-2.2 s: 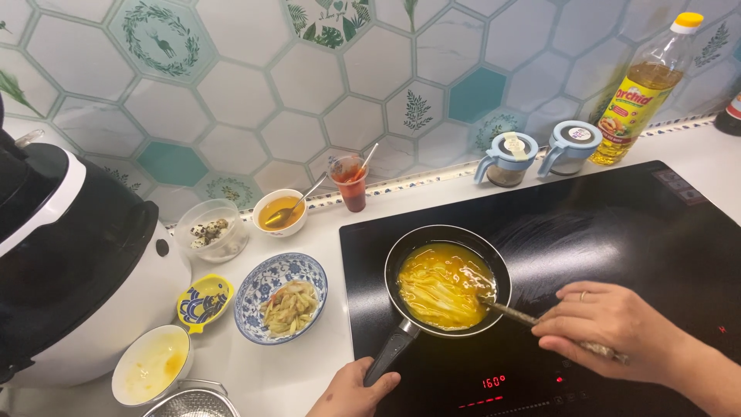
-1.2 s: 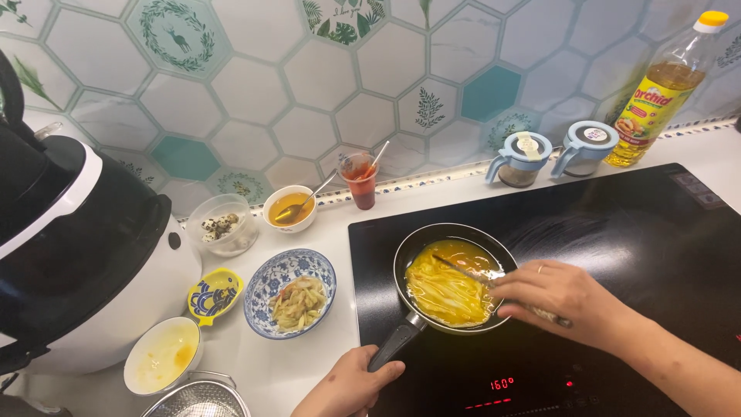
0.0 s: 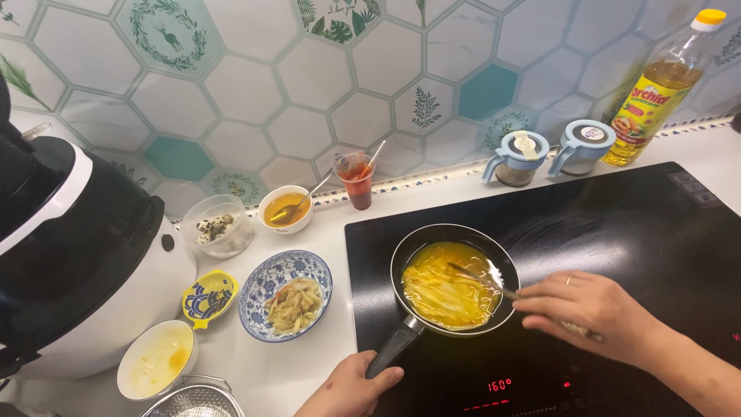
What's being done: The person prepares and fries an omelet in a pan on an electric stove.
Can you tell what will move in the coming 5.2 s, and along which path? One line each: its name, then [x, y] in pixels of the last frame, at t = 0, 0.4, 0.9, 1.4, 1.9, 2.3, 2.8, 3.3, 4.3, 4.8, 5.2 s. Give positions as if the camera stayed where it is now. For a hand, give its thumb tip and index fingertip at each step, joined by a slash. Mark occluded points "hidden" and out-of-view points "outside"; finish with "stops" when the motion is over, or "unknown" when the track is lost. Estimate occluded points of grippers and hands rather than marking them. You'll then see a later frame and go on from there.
pair of dark chopsticks: [524, 301] [506, 309] [544, 316] [528, 297] [517, 301] [497, 313] [482, 300] [538, 318] [537, 297] [543, 294] [547, 276]
left hand: [399, 374]/[384, 382] [401, 369]/[383, 379] [398, 377]/[382, 386] [399, 378]/[380, 389] [399, 375]/[381, 385] [400, 372]/[382, 383] [399, 374]/[381, 383] [398, 374]/[382, 384] [396, 365]/[377, 378] [393, 367]/[376, 379] [396, 375]/[374, 394]
right hand: [527, 330]/[520, 309] [507, 330]/[499, 311] [540, 329]/[535, 314] [526, 310]/[520, 298] [519, 321]/[512, 306] [494, 336]/[486, 317] [488, 324]/[477, 305] [536, 335]/[532, 324] [551, 303]/[533, 290] [556, 298]/[543, 288] [554, 275]/[548, 267]

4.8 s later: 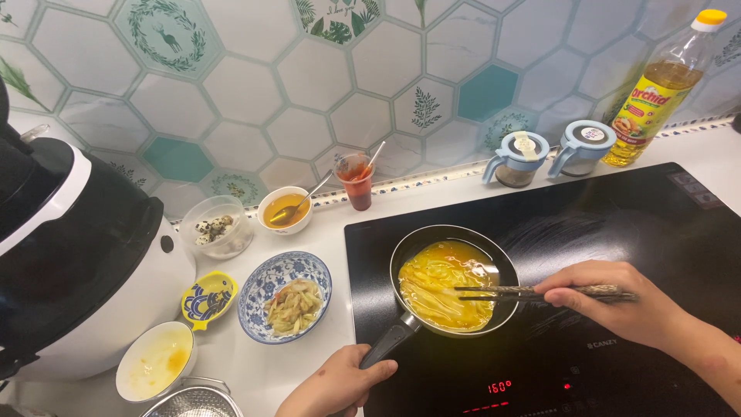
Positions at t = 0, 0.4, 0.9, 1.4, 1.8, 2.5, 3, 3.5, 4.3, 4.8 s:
pair of dark chopsticks: [542, 294] [546, 276] [506, 314] [491, 291] [490, 300] [524, 287] [544, 303] [553, 302] [499, 286] [549, 279]
left hand: [392, 367]/[374, 379] [395, 376]/[373, 395] [398, 376]/[376, 395] [397, 376]/[379, 393] [397, 375]/[379, 392] [395, 369]/[376, 385] [395, 367]/[377, 382] [394, 365]/[376, 380] [394, 361]/[373, 380] [390, 371]/[368, 374]
right hand: [554, 298]/[542, 288] [552, 275]/[546, 266] [505, 339]/[496, 315] [493, 311]/[486, 292] [493, 331]/[482, 308] [524, 307]/[516, 286] [551, 323]/[538, 300] [558, 318]/[552, 308] [505, 303]/[495, 285] [557, 272]/[550, 270]

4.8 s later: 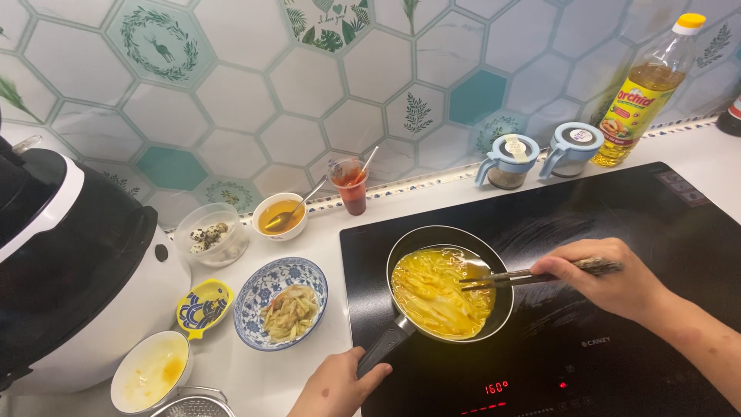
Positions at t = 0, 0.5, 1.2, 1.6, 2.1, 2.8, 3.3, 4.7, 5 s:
pair of dark chopsticks: [540, 275] [558, 284] [549, 256] [496, 275] [506, 272] [539, 303] [516, 295] [536, 292] [502, 302]
left hand: [386, 369]/[365, 373] [388, 364]/[364, 372] [390, 372]/[373, 381] [395, 378]/[374, 390] [393, 374]/[374, 384] [393, 376]/[374, 384] [393, 380]/[370, 392] [392, 377]/[375, 389] [393, 376]/[377, 388]
right hand: [547, 267]/[540, 266] [564, 261]/[560, 270] [562, 249]/[550, 249] [499, 289]/[487, 270] [511, 288]/[502, 270] [544, 314]/[533, 301] [519, 310]/[510, 296] [541, 302]/[532, 293] [516, 308]/[507, 299]

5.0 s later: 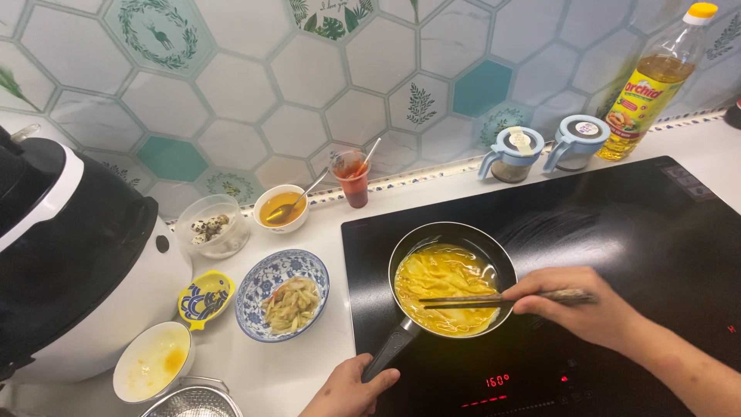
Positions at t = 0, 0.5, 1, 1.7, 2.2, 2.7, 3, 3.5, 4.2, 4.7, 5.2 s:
pair of dark chopsticks: [507, 300] [507, 277] [510, 272] [508, 274] [535, 288] [554, 297] [534, 274] [514, 263] [490, 242] [479, 252] [548, 239]
left hand: [395, 373]/[378, 385] [394, 374]/[379, 387] [395, 375]/[377, 387] [395, 368]/[377, 379] [394, 370]/[375, 382] [394, 369]/[377, 377] [393, 369]/[377, 379] [395, 364]/[377, 375] [392, 363]/[368, 369] stops
right hand: [521, 306]/[513, 297] [518, 282]/[508, 275] [524, 276]/[513, 273] [513, 296]/[503, 278] [538, 303]/[528, 288] [550, 301]/[550, 297] [542, 272]/[536, 266] [518, 270]/[514, 258] [489, 250]/[485, 240] [480, 259]/[474, 250] [551, 221]/[546, 226]

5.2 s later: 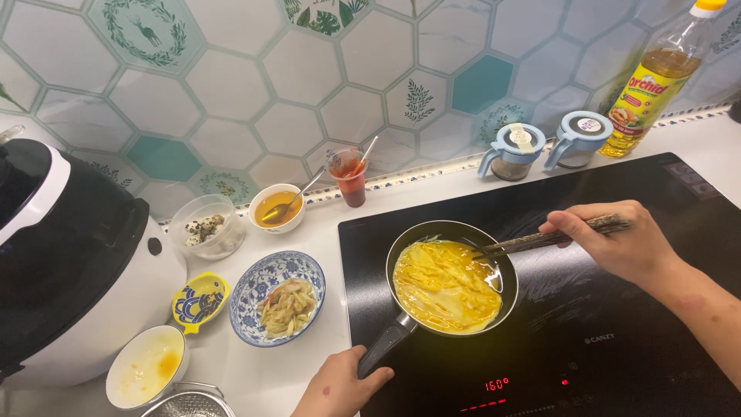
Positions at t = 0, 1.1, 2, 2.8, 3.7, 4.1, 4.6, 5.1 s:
pair of dark chopsticks: [550, 239] [521, 255] [525, 269] [501, 270] [504, 243] [490, 243] [497, 239] [522, 257]
left hand: [388, 371]/[365, 374] [392, 381]/[370, 379] stops
right hand: [554, 220]/[548, 225] [539, 254]/[527, 247] [529, 280]/[522, 263] [507, 284]/[502, 269] [506, 246]/[504, 238] [486, 252]/[484, 243] [499, 248]/[494, 238] [522, 255]/[516, 249]

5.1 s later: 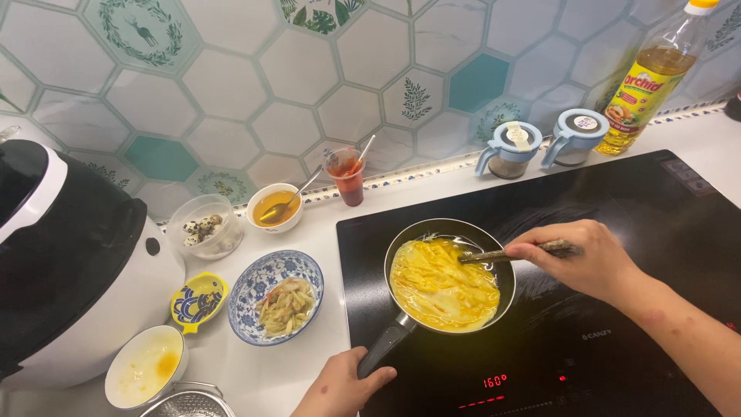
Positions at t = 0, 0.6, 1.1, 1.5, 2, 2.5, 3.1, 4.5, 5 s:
pair of dark chopsticks: [516, 253] [507, 235] [468, 256] [501, 244] [560, 252] [560, 253] [561, 249] [511, 286] [520, 271]
left hand: [391, 373]/[368, 380] [390, 376]/[367, 376] [391, 381]/[371, 376] [391, 381]/[370, 377] [394, 379]/[371, 380] [398, 371]/[372, 386] [399, 373]/[381, 384] [404, 389]/[386, 382] [404, 390]/[382, 374]
right hand: [517, 250]/[511, 245] [510, 241]/[503, 232] [479, 251]/[469, 251] [517, 237]/[503, 239] [562, 241]/[557, 244] [562, 242]/[559, 245] [560, 235]/[559, 238] [534, 275]/[518, 275] [545, 263]/[528, 266]

